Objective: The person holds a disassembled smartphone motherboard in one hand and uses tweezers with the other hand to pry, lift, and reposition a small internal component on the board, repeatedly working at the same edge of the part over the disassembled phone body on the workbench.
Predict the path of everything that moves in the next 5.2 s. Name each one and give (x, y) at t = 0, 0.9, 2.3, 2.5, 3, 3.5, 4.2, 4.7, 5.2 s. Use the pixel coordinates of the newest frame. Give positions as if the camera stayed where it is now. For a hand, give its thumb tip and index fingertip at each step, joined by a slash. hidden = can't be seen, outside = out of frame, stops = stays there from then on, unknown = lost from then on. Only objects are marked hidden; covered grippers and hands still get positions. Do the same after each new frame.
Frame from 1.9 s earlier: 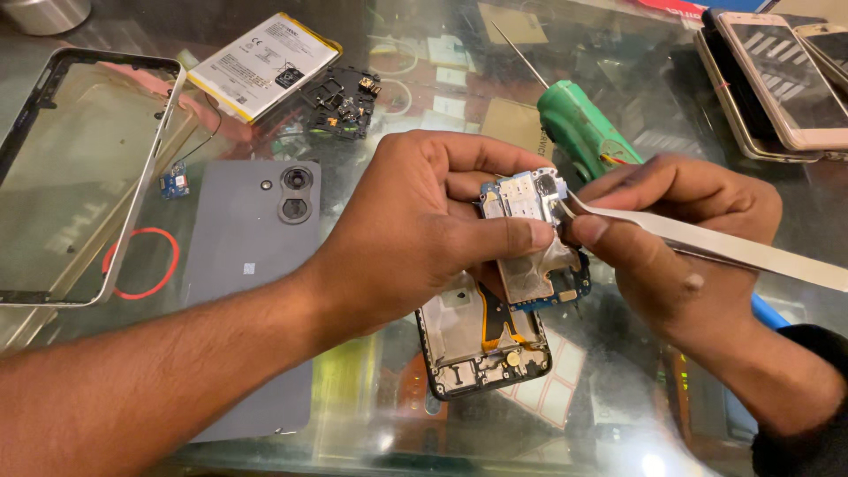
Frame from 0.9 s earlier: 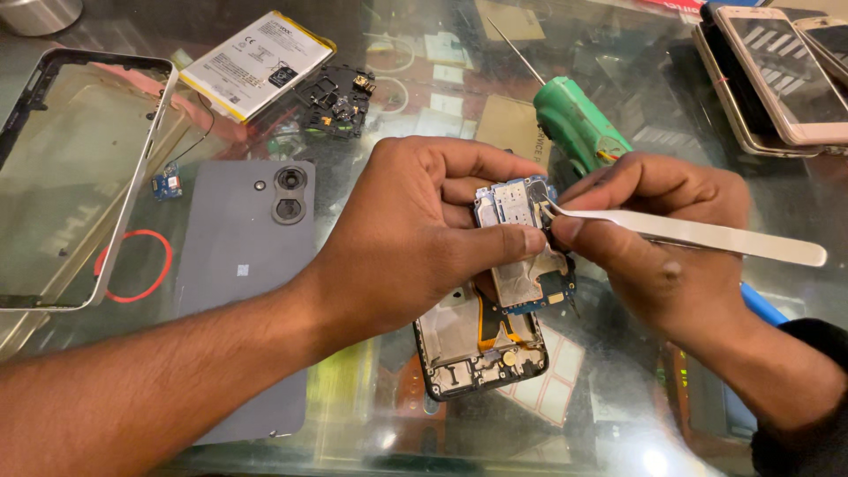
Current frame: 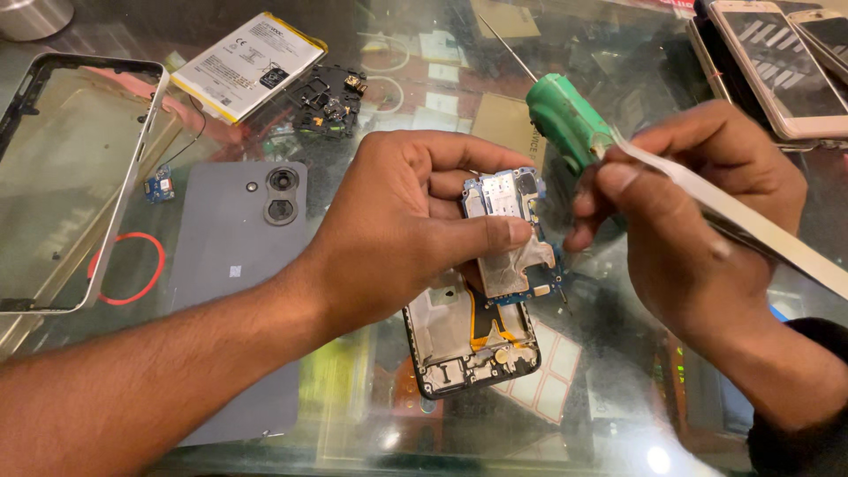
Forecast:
blue smartphone motherboard with silver shields: (511, 236) (507, 221) (506, 212) (508, 217) (505, 212) (502, 212) (497, 220) (491, 222) (492, 233)
curved metal tweezers: (735, 212) (706, 243) (743, 236) (720, 221) (716, 202) (695, 231) (696, 227) (698, 221) (701, 236)
left hand: (518, 236)/(529, 174) (488, 232)/(519, 152) (512, 224)/(508, 150) (513, 240)/(531, 172) (519, 230)/(524, 186) (511, 228)/(512, 187) (507, 237)/(521, 198) (498, 234)/(523, 207) (499, 243)/(527, 205)
right hand: (619, 161)/(618, 158) (555, 222)/(555, 167) (637, 179)/(615, 110) (628, 191)/(645, 160) (669, 182)/(643, 162) (586, 237)/(598, 190) (598, 217)/(613, 187) (601, 207)/(609, 189) (603, 214)/(614, 202)

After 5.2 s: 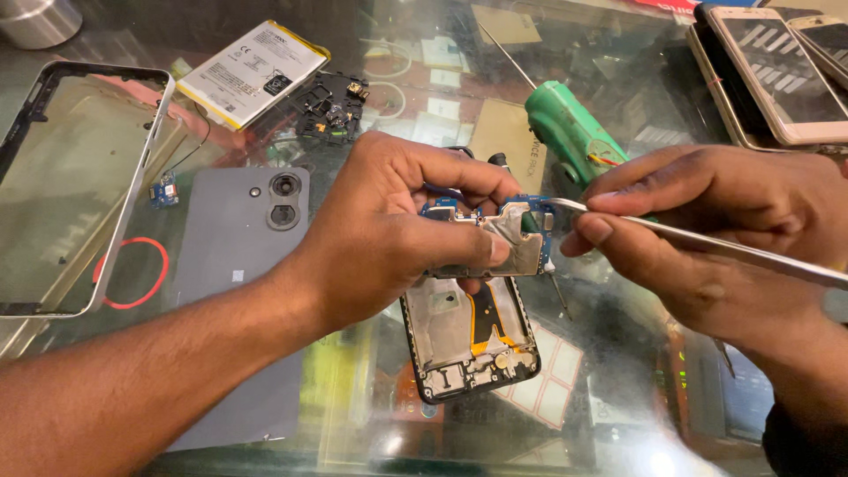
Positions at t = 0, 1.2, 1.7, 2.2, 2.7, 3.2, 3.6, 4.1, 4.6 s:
left hand: (499, 248)/(527, 210) (506, 246)/(523, 216) (506, 248)/(522, 215) (509, 244)/(528, 210) (504, 249)/(529, 209) (507, 250)/(528, 211) (511, 254)/(530, 212) stops
right hand: (603, 218)/(613, 207) (610, 224)/(614, 212) (600, 229)/(607, 207) (598, 220)/(608, 199) (601, 220)/(613, 202) (602, 223)/(614, 208) (602, 228)/(621, 204) (609, 230)/(639, 206) (607, 233)/(627, 209)

